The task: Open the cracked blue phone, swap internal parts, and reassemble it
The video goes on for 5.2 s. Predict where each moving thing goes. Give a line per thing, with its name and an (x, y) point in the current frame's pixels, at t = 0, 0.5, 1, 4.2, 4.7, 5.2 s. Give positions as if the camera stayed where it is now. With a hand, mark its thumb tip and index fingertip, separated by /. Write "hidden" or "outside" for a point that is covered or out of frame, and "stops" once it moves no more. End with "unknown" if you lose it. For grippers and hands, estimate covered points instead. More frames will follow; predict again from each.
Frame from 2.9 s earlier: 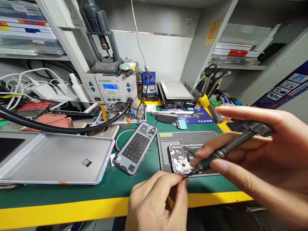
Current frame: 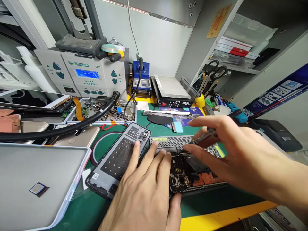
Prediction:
dark precision screwdriver: hidden (200, 137) (198, 139) outside outside outside

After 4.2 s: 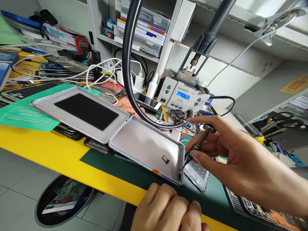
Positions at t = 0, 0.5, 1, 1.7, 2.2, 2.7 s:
dark precision screwdriver: (198, 144) (195, 144) (198, 144) outside hidden outside
right hand: (192, 151)/(188, 124) (189, 153)/(183, 126) (190, 148)/(187, 120) outside outside outside

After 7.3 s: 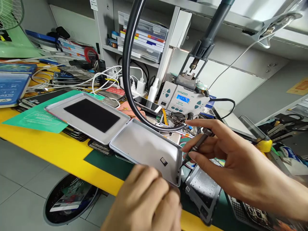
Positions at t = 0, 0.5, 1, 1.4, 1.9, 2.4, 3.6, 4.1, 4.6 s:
dark precision screwdriver: (198, 144) (197, 149) (196, 153) (194, 154) (200, 151) (200, 150) (233, 150) (241, 153) (240, 152)

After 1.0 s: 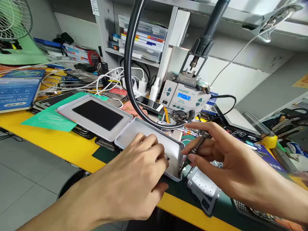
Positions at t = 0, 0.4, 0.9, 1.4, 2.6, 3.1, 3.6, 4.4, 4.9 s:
dark precision screwdriver: (196, 148) (194, 149) (199, 146) (199, 145) (231, 144) (239, 147) (237, 146) (244, 147) (257, 149)
left hand: (164, 180)/(163, 176) (172, 187)/(171, 174) (176, 188)/(173, 177) (175, 186)/(171, 176) (178, 192)/(171, 184) (173, 190)/(174, 173) (171, 181)/(173, 173) (166, 176)/(170, 172) (176, 157)/(171, 161)
right hand: (189, 156)/(185, 129) (188, 155)/(183, 127) (192, 152)/(189, 125) (191, 151)/(189, 124) (229, 145)/(224, 119) (234, 149)/(231, 122) (233, 151)/(230, 121) (240, 156)/(239, 122) (253, 156)/(249, 122)

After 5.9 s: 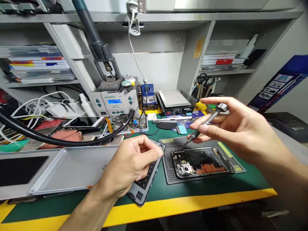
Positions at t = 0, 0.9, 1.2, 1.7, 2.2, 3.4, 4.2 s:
dark precision screwdriver: (205, 124) (203, 122) (201, 122) (204, 123) (194, 127) (181, 133) (178, 136)
left hand: (167, 148)/(156, 155) (172, 139)/(176, 142) (173, 138)/(177, 144) (175, 136)/(177, 145) (170, 151)/(183, 155) (180, 172)/(178, 151) (179, 174)/(177, 153)
right hand: (201, 124)/(201, 102) (198, 122)/(201, 105) (197, 122)/(201, 105) (197, 126)/(207, 105) (191, 137)/(187, 112) (181, 143)/(173, 127) (181, 146)/(178, 139)

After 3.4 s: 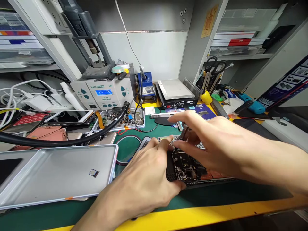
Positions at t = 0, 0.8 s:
right hand: (184, 145)/(173, 125) (183, 150)/(180, 142)

